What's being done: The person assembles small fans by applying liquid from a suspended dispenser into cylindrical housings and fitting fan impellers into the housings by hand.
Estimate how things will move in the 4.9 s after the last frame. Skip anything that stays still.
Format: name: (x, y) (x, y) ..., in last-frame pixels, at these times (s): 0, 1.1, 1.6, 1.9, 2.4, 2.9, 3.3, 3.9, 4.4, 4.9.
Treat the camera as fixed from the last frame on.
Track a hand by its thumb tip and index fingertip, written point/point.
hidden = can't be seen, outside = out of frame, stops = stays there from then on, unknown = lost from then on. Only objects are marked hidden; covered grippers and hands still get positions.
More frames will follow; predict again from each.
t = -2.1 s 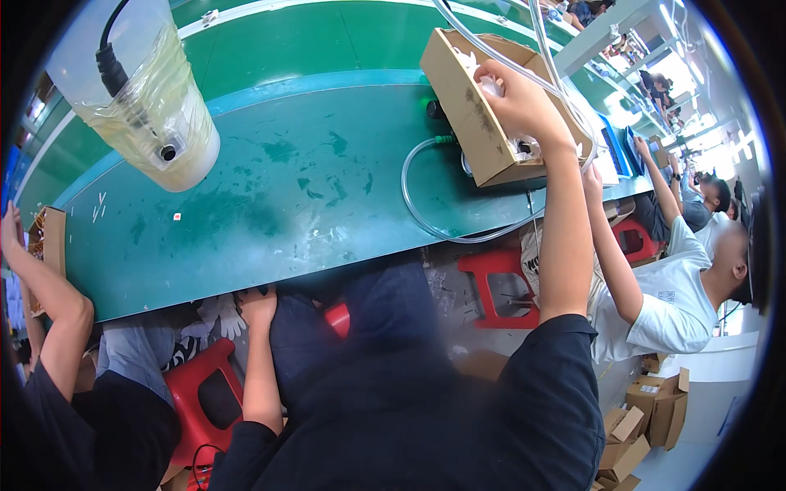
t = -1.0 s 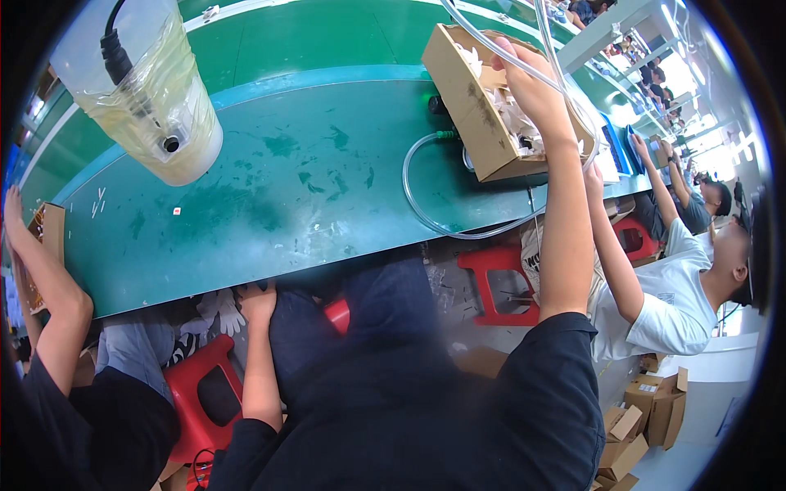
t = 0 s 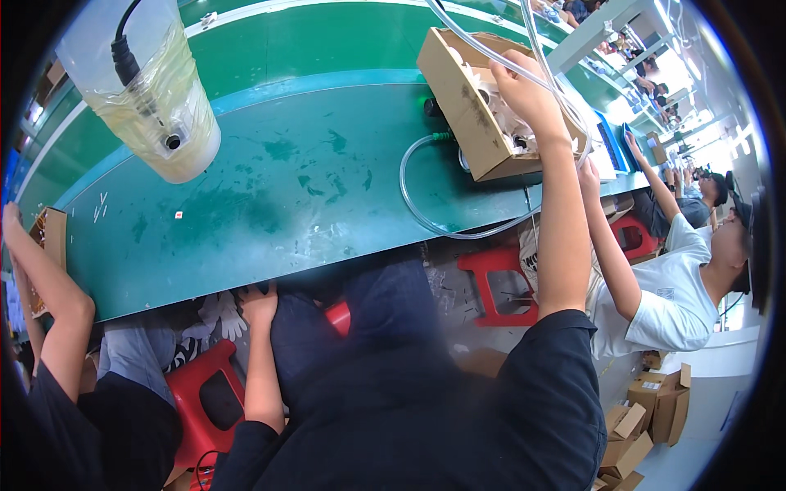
small white fan impeller: hidden (486, 81) (493, 92) (501, 63) (465, 69) (482, 90) (486, 83) (498, 55) (475, 83) (472, 72)
right hand: (490, 62)/(497, 62) (474, 89)/(480, 77) (492, 71)/(493, 68) (497, 56)/(496, 53) (473, 79)/(472, 79) (468, 98)/(467, 86) (496, 67)/(489, 59) (492, 52)/(490, 45) (455, 102)/(449, 63) (454, 87)/(454, 58)

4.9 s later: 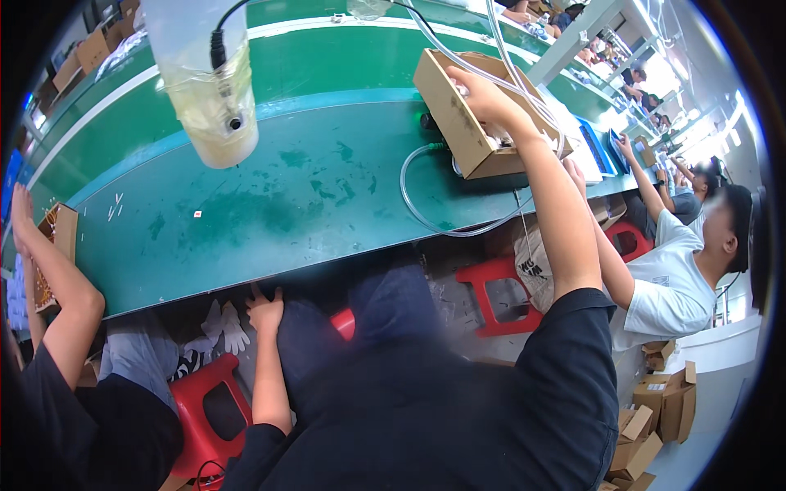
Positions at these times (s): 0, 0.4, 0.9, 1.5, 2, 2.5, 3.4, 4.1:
small white fan impeller: (462, 88) (474, 68) (483, 63) (488, 69) (479, 87) (474, 93) (476, 72) (478, 89)
right hand: (446, 102)/(445, 77) (471, 75)/(481, 61) (474, 66)/(485, 63) (480, 71)/(488, 67) (466, 89)/(477, 77) (463, 110)/(465, 85) (478, 80)/(486, 81) (467, 106)/(466, 78)

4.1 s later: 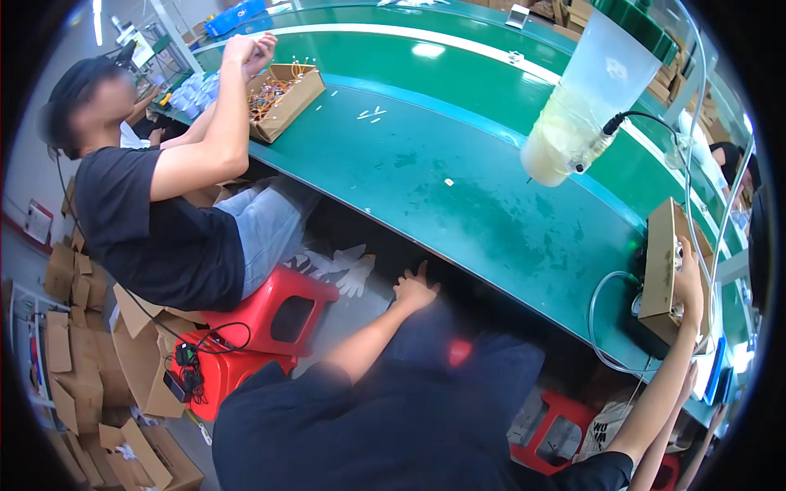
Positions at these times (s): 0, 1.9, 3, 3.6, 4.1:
small white fan impeller: (679, 252) (681, 249) (660, 240) (669, 244) (674, 243)
right hand: (665, 260)/(677, 236) (682, 240)/(688, 246) (653, 255)/(660, 233) (655, 252)/(663, 248) (674, 239)/(675, 237)

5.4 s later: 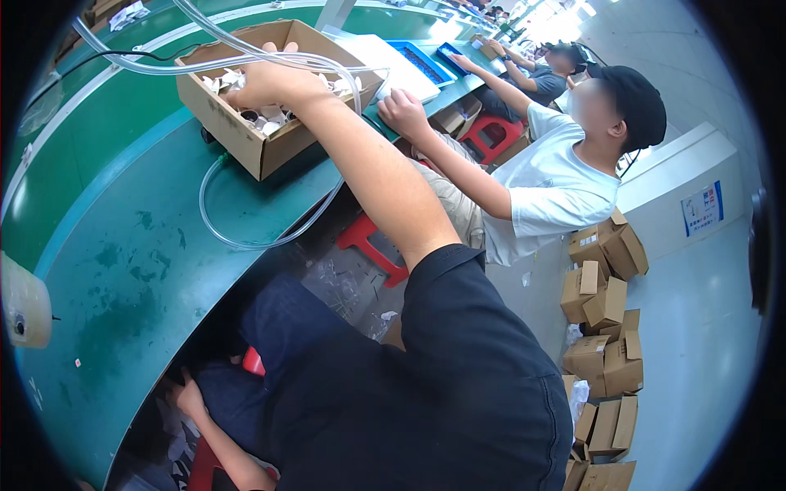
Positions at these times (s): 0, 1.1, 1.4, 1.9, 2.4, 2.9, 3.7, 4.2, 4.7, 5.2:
small white fan impeller: (236, 81) (233, 86) (232, 84) (228, 89) (233, 62) (229, 81) (236, 79) (246, 53) (235, 73) (240, 82)
left hand: (183, 368)/(157, 369) (188, 372)/(162, 373) (187, 371)/(160, 372) (187, 374)/(161, 375) (186, 372)/(159, 373) (186, 372)/(159, 374) (187, 371)/(162, 375) (188, 369)/(162, 373) (189, 369)/(163, 373) (199, 387)/(184, 371)
right hand: (224, 101)/(245, 74) (229, 74)/(240, 64) (236, 78)/(244, 68) (220, 105)/(234, 86) (216, 73)/(236, 42) (231, 59)/(252, 41) (215, 95)/(229, 83) (227, 54)/(233, 46) (225, 64)/(231, 59) (233, 71)/(239, 69)

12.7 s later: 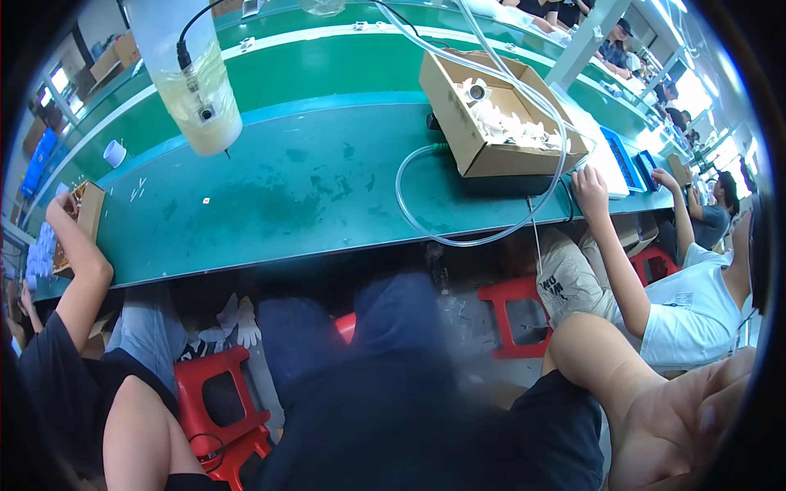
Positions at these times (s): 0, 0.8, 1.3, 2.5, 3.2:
right hand: (691, 360)/(726, 288) (707, 295)/(729, 238) (481, 92)/(478, 89) (466, 96)/(480, 96) (480, 94)/(480, 92)

